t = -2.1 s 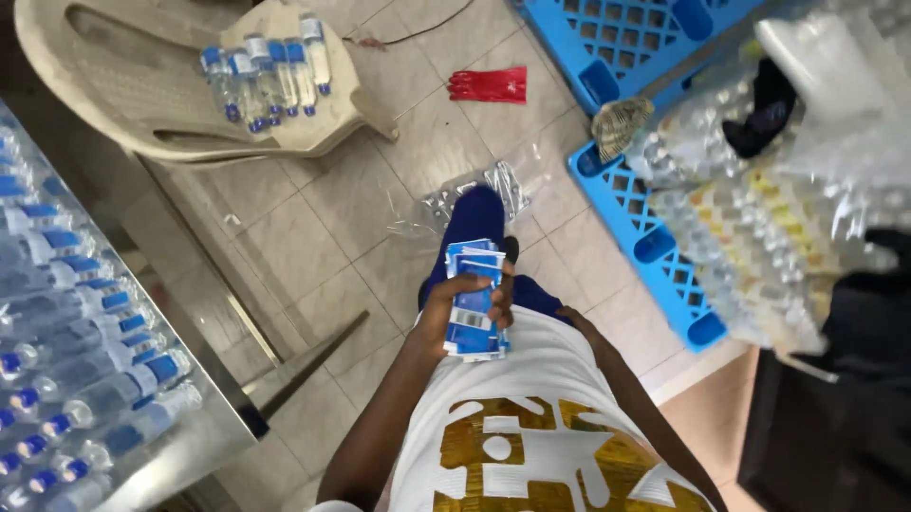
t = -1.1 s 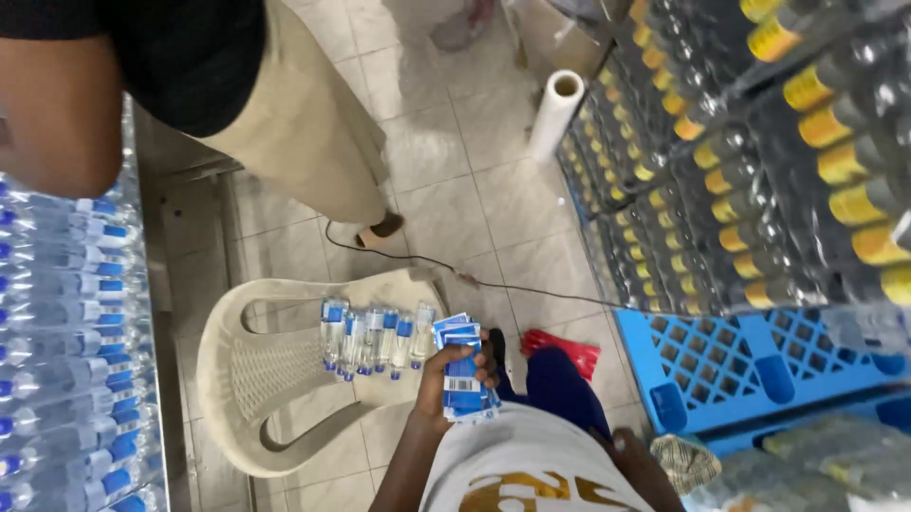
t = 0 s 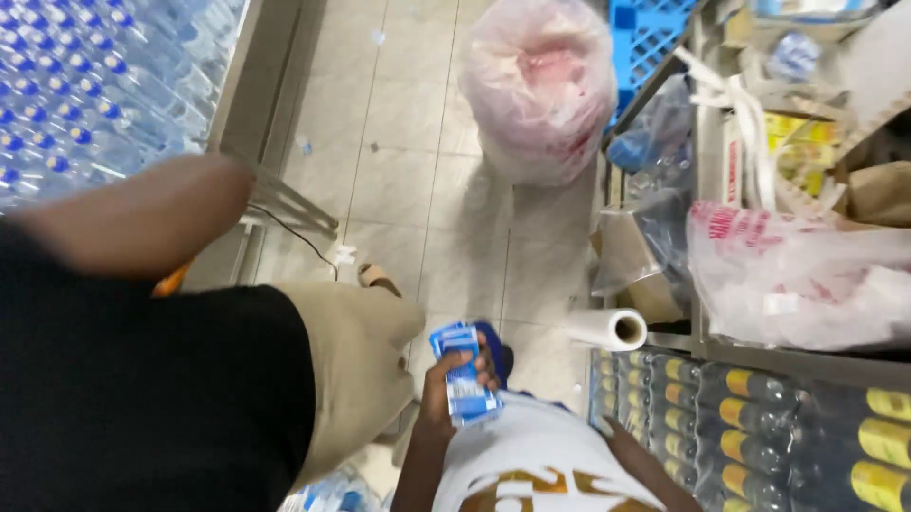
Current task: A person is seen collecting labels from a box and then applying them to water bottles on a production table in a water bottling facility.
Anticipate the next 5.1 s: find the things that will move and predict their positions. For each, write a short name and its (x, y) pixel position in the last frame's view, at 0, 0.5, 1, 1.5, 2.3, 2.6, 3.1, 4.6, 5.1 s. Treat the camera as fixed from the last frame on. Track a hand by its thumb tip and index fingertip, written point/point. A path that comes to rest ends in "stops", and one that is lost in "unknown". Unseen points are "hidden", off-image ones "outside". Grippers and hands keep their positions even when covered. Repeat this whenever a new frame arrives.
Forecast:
stack of blue labels: (464, 373) (398, 164) (342, 54) outside hidden hidden outside outside outside
left hand: (471, 358)/(481, 341) (398, 153)/(407, 144) (344, 40)/(354, 34) outside outside outside outside outside outside
right hand: (594, 439)/(600, 418) (589, 305)/(582, 299) (500, 102)/(519, 121) outside outside outside outside outside outside

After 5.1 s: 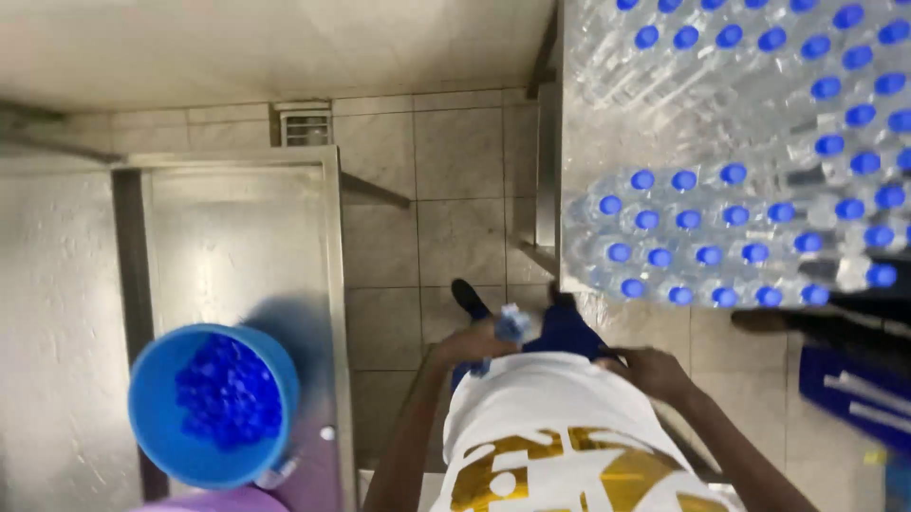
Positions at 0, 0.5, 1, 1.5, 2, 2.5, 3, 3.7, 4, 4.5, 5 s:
stack of blue labels: (507, 330) (406, 215) (399, 42) outside (495, 42) (494, 78) (508, 64) (512, 50) (520, 89) (541, 138) (549, 144)
single blue and white label: hidden hidden hidden outside (502, 61) (502, 111) (522, 96) (535, 103) (527, 125) (557, 148) (554, 155)
left hand: (517, 344)/(519, 326) (396, 188)/(432, 179) outside/(436, 18) outside (526, 18)/(532, 67) (525, 72)/(527, 107) (536, 59)/(539, 85) (529, 58)/(536, 68) (506, 117)/(530, 113) (557, 112)/(555, 157) (580, 125)/(556, 177)
right hand: (598, 359)/(601, 353) (454, 244)/(456, 231) (412, 53)/(407, 26) outside (508, 59)/(530, 86) (506, 119)/(521, 143) (528, 119)/(541, 126) (541, 128)/(554, 132) (536, 140)/(549, 145) (553, 146)/(556, 141) (544, 140)/(543, 133)

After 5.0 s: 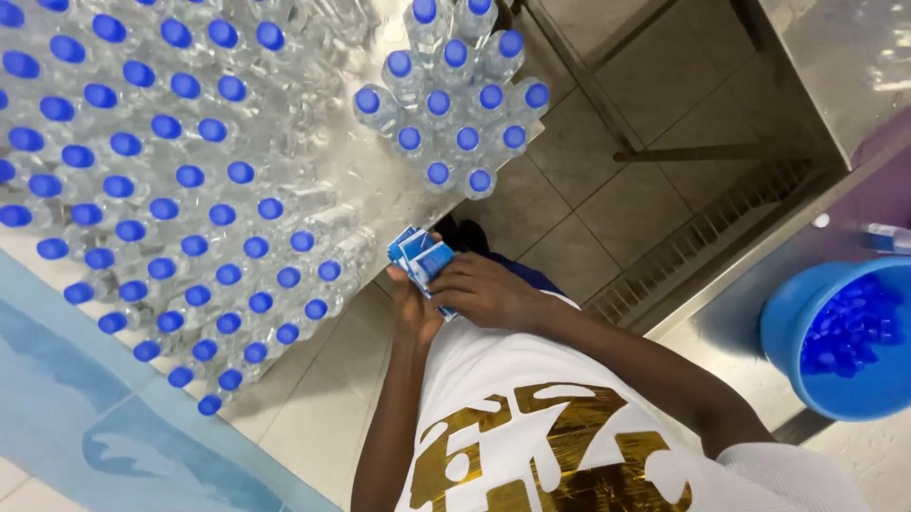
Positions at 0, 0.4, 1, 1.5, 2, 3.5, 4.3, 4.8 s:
stack of blue labels: (421, 266) (421, 247) (424, 233) (450, 236) (474, 235) (460, 191) (476, 197) (459, 196)
single blue and white label: (431, 263) (437, 241) (447, 225) (490, 215) (469, 207) (501, 200) (534, 189) (578, 173)
left hand: (388, 259)/(438, 231) (406, 236)/(441, 222) (408, 225)/(448, 203) (433, 222)/(449, 199) (454, 225)/(487, 206) (467, 173)/(476, 158) (496, 192)/(487, 170) (482, 188)/(475, 161)
right hand: (435, 295)/(429, 298) (443, 296)/(435, 280) (458, 282)/(448, 263) (506, 196)/(508, 179) (478, 225)/(485, 218) (512, 214)/(515, 199) (552, 197)/(557, 166) (583, 183)/(593, 164)

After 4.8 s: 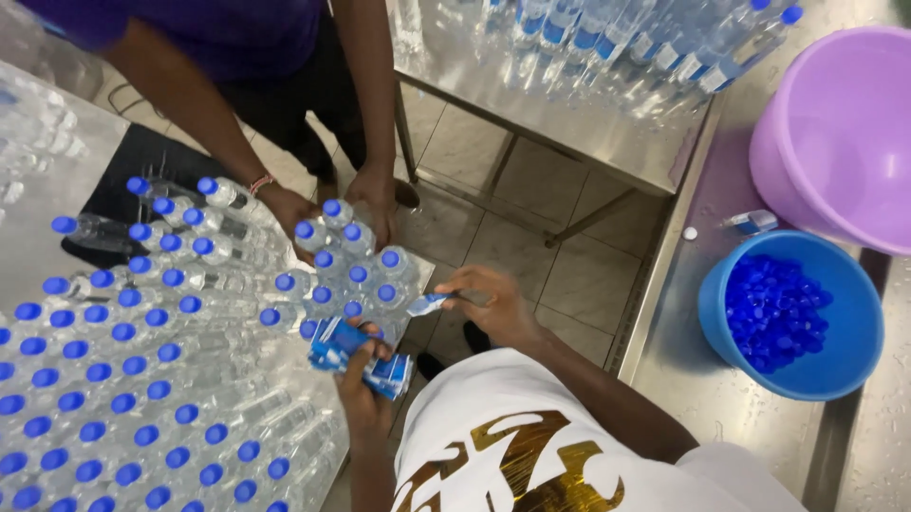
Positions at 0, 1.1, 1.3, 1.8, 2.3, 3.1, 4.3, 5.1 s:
stack of blue labels: (359, 358) (460, 329) (451, 326) (447, 332) (428, 341) (418, 372) (405, 365) (405, 355)
single blue and white label: (430, 303) (485, 306) (487, 294) (503, 285) (479, 297) (464, 313) (449, 302) (453, 292)
left hand: (373, 345)/(361, 327) (472, 330)/(472, 338) (471, 325)/(474, 311) (468, 324)/(484, 296) (442, 330)/(455, 301) (429, 355)/(441, 326) (416, 345)/(427, 313) (414, 341)/(425, 304)
right hand: (439, 308)/(437, 293) (502, 309)/(498, 300) (506, 305)/(504, 296) (855, 182)/(863, 153) outside (498, 135)/(535, 22) (496, 311)/(455, 252) (455, 294)/(448, 287)

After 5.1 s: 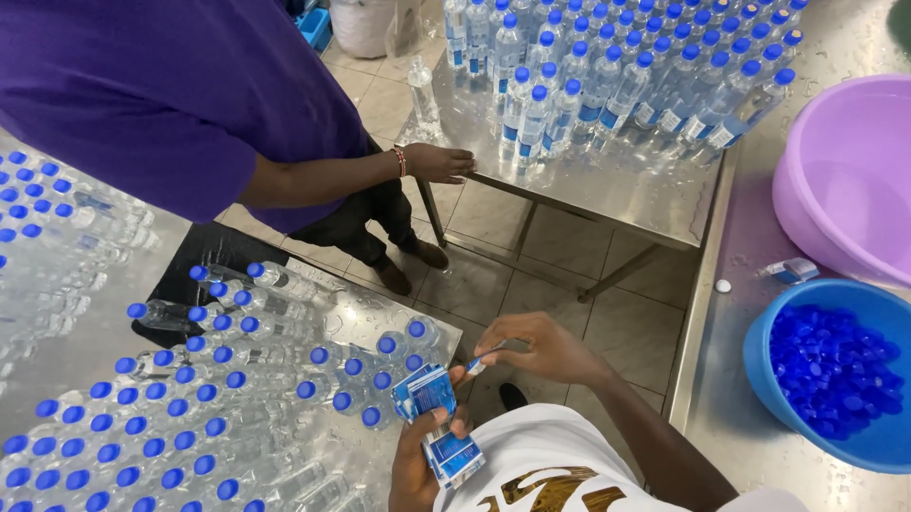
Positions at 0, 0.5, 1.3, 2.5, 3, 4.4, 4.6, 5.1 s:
stack of blue labels: (438, 424) (441, 411) (432, 401) (425, 407) (415, 397) (432, 402) (440, 403) (457, 417)
single blue and white label: (483, 358) (460, 338) (451, 357) (420, 385) (415, 377) (422, 372) (429, 371) hidden
left hand: (446, 410)/(457, 370) (439, 389)/(455, 367) (430, 385)/(448, 368) (402, 384)/(437, 365) (397, 378)/(429, 361) (427, 385)/(450, 365) (437, 383)/(455, 376) (468, 398)/(471, 393)
right hand: (484, 361)/(477, 354) (473, 341)/(470, 336) (439, 413)/(433, 408) (439, 447)/(432, 443) (448, 466)/(425, 450) (436, 421)/(427, 414) (444, 386)/(433, 376) (448, 384)/(427, 362)

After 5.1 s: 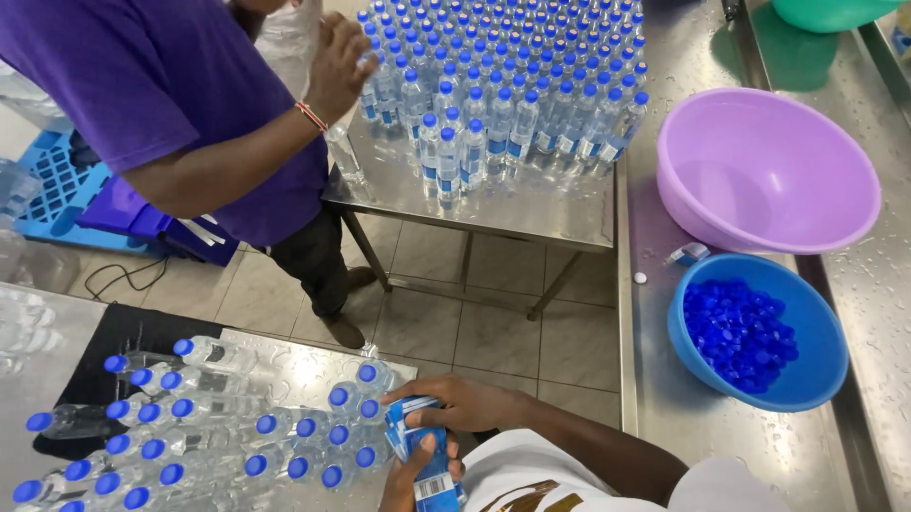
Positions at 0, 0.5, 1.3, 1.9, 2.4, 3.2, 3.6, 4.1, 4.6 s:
stack of blue labels: (424, 455) (428, 462) outside outside outside outside outside (391, 495) (376, 501)
left hand: (431, 432)/(435, 427) (433, 440)/(453, 445) outside outside outside outside outside (407, 480)/(352, 503) (395, 453)/(342, 480)
right hand: (407, 418)/(383, 402) (409, 414)/(387, 412) (448, 403)/(430, 369) (474, 283)/(476, 258) (625, 231)/(598, 216) (463, 343)/(454, 340) (446, 417)/(426, 367) (415, 401)/(346, 363) (406, 416)/(340, 387)

